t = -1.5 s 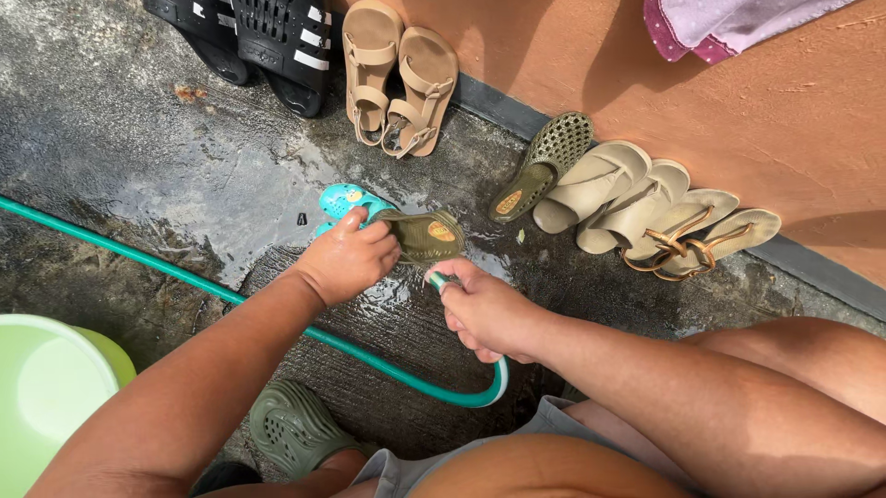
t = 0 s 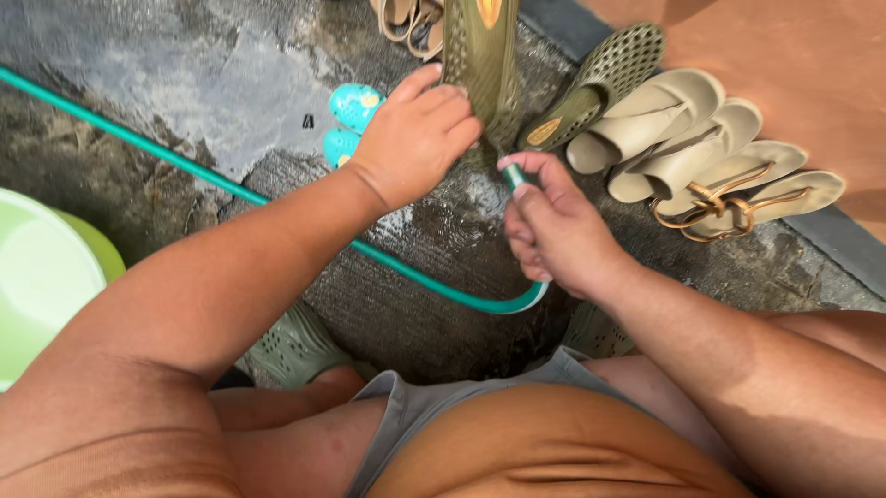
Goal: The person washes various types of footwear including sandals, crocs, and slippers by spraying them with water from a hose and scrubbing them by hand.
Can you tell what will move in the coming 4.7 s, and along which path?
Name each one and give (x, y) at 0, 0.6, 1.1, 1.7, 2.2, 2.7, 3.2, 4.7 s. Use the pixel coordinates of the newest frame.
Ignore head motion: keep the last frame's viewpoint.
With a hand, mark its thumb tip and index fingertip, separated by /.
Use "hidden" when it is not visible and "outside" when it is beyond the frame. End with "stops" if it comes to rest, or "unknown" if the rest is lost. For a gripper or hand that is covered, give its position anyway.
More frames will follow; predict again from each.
green garden hose: (415, 277) (430, 254) (438, 256) (446, 278) (441, 284) (476, 300) (446, 236) (411, 248)
olive green perforated slipper: (478, 62) (458, 80) (534, 3) outside outside outside stops
olive green perforated slipper: (592, 87) (592, 87) (592, 87) (592, 87) (592, 87) (630, 56) (521, 75) (407, 81)
left hand: (464, 146)/(465, 133) (435, 72)/(453, 83) outside/(517, 30) outside/(539, 7) (548, 1)/(532, 25) (621, 63)/(620, 78) (506, 61)/(496, 84) (438, 120)/(411, 119)
right hand: (514, 192)/(502, 175) (539, 163)/(525, 142) (547, 154)/(535, 137) (544, 173)/(530, 162) (553, 172)/(541, 162) (572, 184)/(563, 172) (514, 161)/(500, 137) (468, 183)/(448, 171)

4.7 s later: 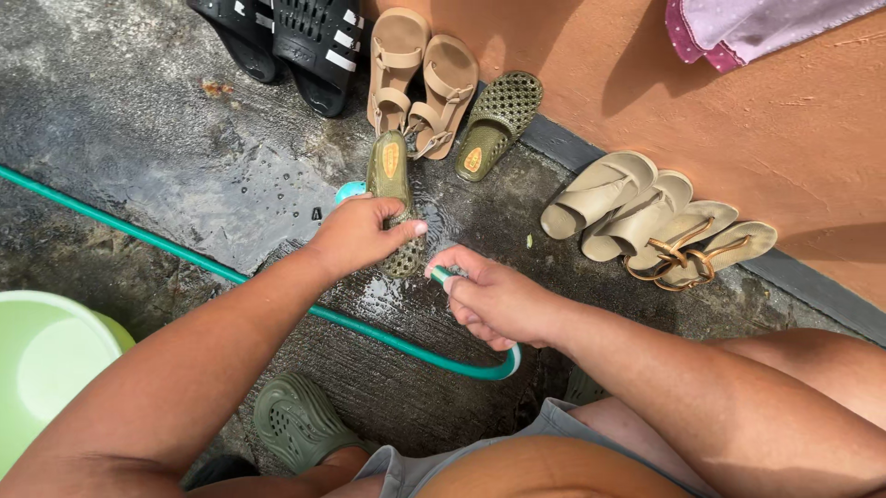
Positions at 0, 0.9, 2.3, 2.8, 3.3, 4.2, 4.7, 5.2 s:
green garden hose: (404, 346) (405, 346) (407, 358) (406, 380) (411, 382) (412, 397) (421, 376) (446, 382)
olive green perforated slipper: (395, 201) (416, 245) (444, 218) (445, 204) (471, 210) (521, 203) (548, 180) (562, 136)
left hand: (423, 228)/(399, 227) (390, 244)/(394, 246) (440, 221)/(425, 236) (452, 202)/(426, 219) (474, 222)/(463, 226) (523, 211)/(511, 214) (547, 196)/(537, 199) (567, 152)/(558, 157)
right hand: (452, 283)/(434, 272) (463, 284)/(448, 271) (465, 280)/(450, 266) (477, 285)/(463, 276) (496, 289)/(482, 279) (520, 289)/(512, 281) (512, 284)/(498, 277) (518, 280)/(505, 270)

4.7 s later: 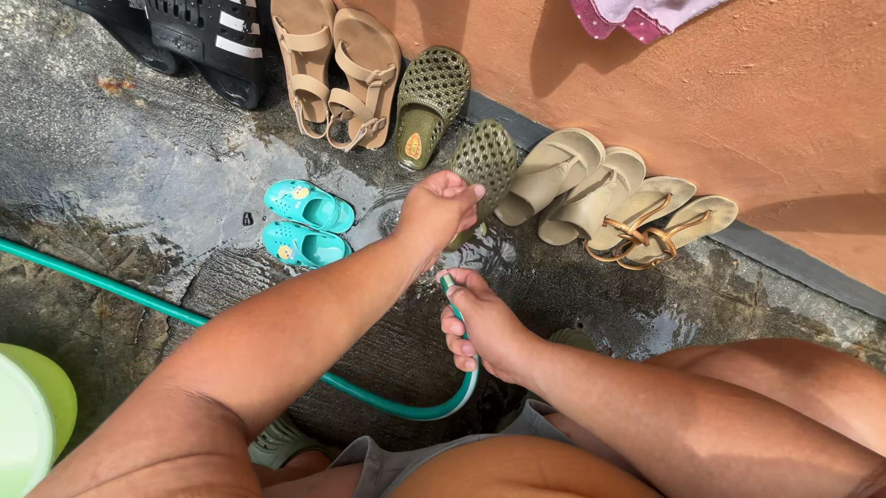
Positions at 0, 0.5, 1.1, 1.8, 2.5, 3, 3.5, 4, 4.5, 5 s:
green garden hose: (367, 397) (397, 397) (406, 415) (359, 399) (242, 376) (219, 351) (249, 363) (279, 350) (263, 355) (261, 367)
olive green perforated slipper: (479, 173) (492, 123) (473, 135) stops
beige flip-flop: (550, 174) (550, 174) (541, 170) (395, 225) (158, 184) (139, 212) (135, 226) (152, 212) stops
left hand: (481, 189)/(472, 193) (500, 138)/(492, 144) (539, 195)/(529, 211) (378, 229)/(365, 235) (136, 199)/(162, 187) (146, 189)/(171, 184) (161, 216)/(147, 224) (197, 240)/(182, 235) (206, 244)/(195, 237) (208, 241)/(199, 231)
right hand: (451, 288)/(439, 281) (459, 281)/(447, 272) (474, 286)/(465, 285) (421, 293)/(408, 284) (197, 285)/(190, 275) (141, 231)/(136, 217) (228, 261)/(221, 254) (267, 254)/(259, 250) (258, 236)/(247, 225) (252, 234)/(245, 223)

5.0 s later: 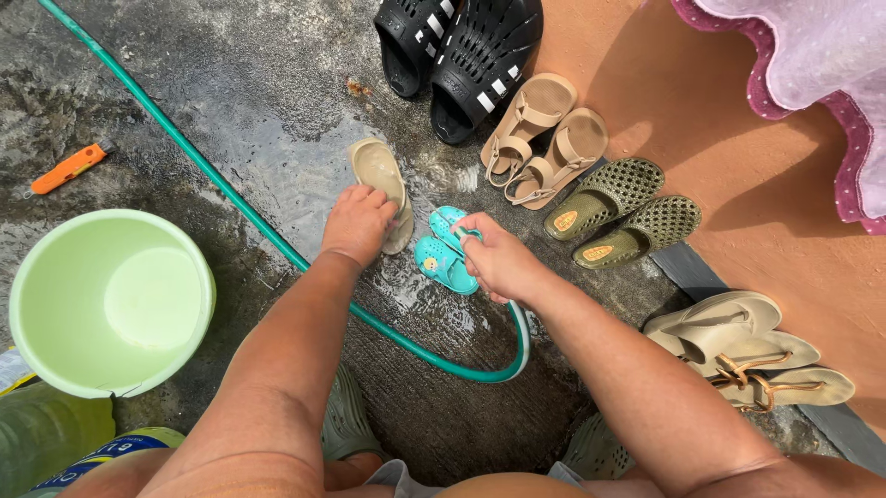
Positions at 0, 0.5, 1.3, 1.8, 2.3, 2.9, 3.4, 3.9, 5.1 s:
green garden hose: (415, 350) (412, 353) (411, 353) (413, 351) (420, 358) (421, 354) (399, 332) (376, 269) (352, 308)
beige flip-flop: (383, 191) (413, 170) (407, 184) (413, 195) (432, 174) (438, 192) (374, 97) outside outside
left hand: (393, 225)/(392, 214) (398, 206)/(408, 195) (374, 169)/(400, 163) (391, 176)/(400, 176) (435, 203)/(429, 190) (437, 197)/(427, 181) (340, 99)/(347, 119) outside (469, 65)/(449, 18)
right hand: (464, 239)/(455, 228) (464, 237)/(452, 223) (464, 234)/(452, 222) (457, 243)/(443, 227) (472, 228)/(463, 220) (467, 220)/(459, 214) (429, 189)/(423, 179) (400, 135)/(386, 116) (468, 211)/(472, 181)

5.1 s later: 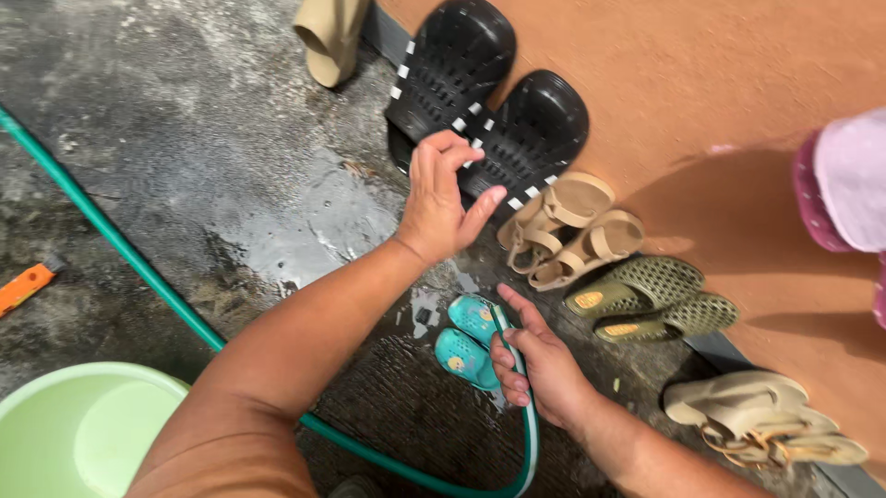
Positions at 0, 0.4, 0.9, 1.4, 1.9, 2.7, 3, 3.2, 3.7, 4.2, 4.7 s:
green garden hose: (401, 472) outside (457, 475) outside outside outside outside outside outside stops
beige flip-flop: (734, 398) (734, 398) (731, 374) (688, 381) (476, 296) (494, 300) (493, 321) (494, 324) (484, 332) (453, 314) (461, 266)
left hand: (500, 191)/(477, 148) (758, 429)/(751, 429) (724, 393)/(693, 372) (666, 343)/(675, 338) (460, 276)/(463, 266) (479, 279)/(469, 282) (492, 288)/(474, 290) (489, 286)/(479, 291) (469, 287)/(461, 295) (425, 277)/(438, 283) (426, 272)/(422, 266)
right hand: (509, 338)/(500, 291) (619, 436)/(607, 429) (622, 437)/(607, 424) (598, 445)/(580, 408) (571, 399)/(549, 366) (562, 395)/(541, 363) (562, 399)/(541, 371) (565, 394)/(543, 368) (563, 402)/(537, 378) (564, 400)/(542, 375) (564, 399)/(544, 371)

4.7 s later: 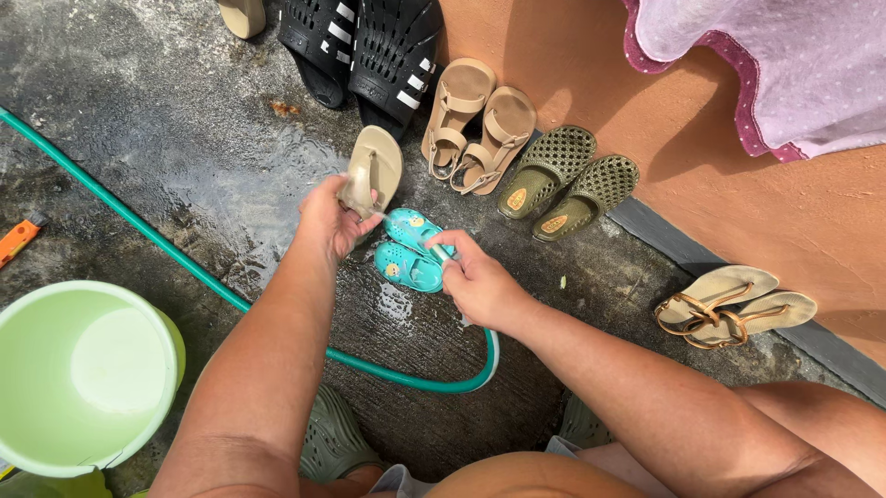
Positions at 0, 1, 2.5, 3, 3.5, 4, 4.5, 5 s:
green garden hose: (388, 375) (347, 356) (397, 409) (386, 391) (372, 388) (372, 369) (373, 366) (367, 361)
beige flip-flop: (371, 172) (353, 211) (353, 211) (353, 211) (347, 201) (315, 198) (309, 168) (290, 170)
left hand: (341, 181)/(346, 182) (521, 334)/(514, 358) (494, 350)/(495, 369) (429, 313)/(407, 304) (357, 253)/(334, 222) (353, 248)/(318, 212) (308, 198)/(324, 175) (301, 188)/(301, 187)
right hand: (445, 266)/(428, 244) (442, 200)/(426, 188) (418, 205)/(411, 217) (420, 243)/(410, 243) (403, 250)/(391, 235) (393, 240)/(379, 229) (395, 237)/(382, 227) (379, 223)/(360, 207)

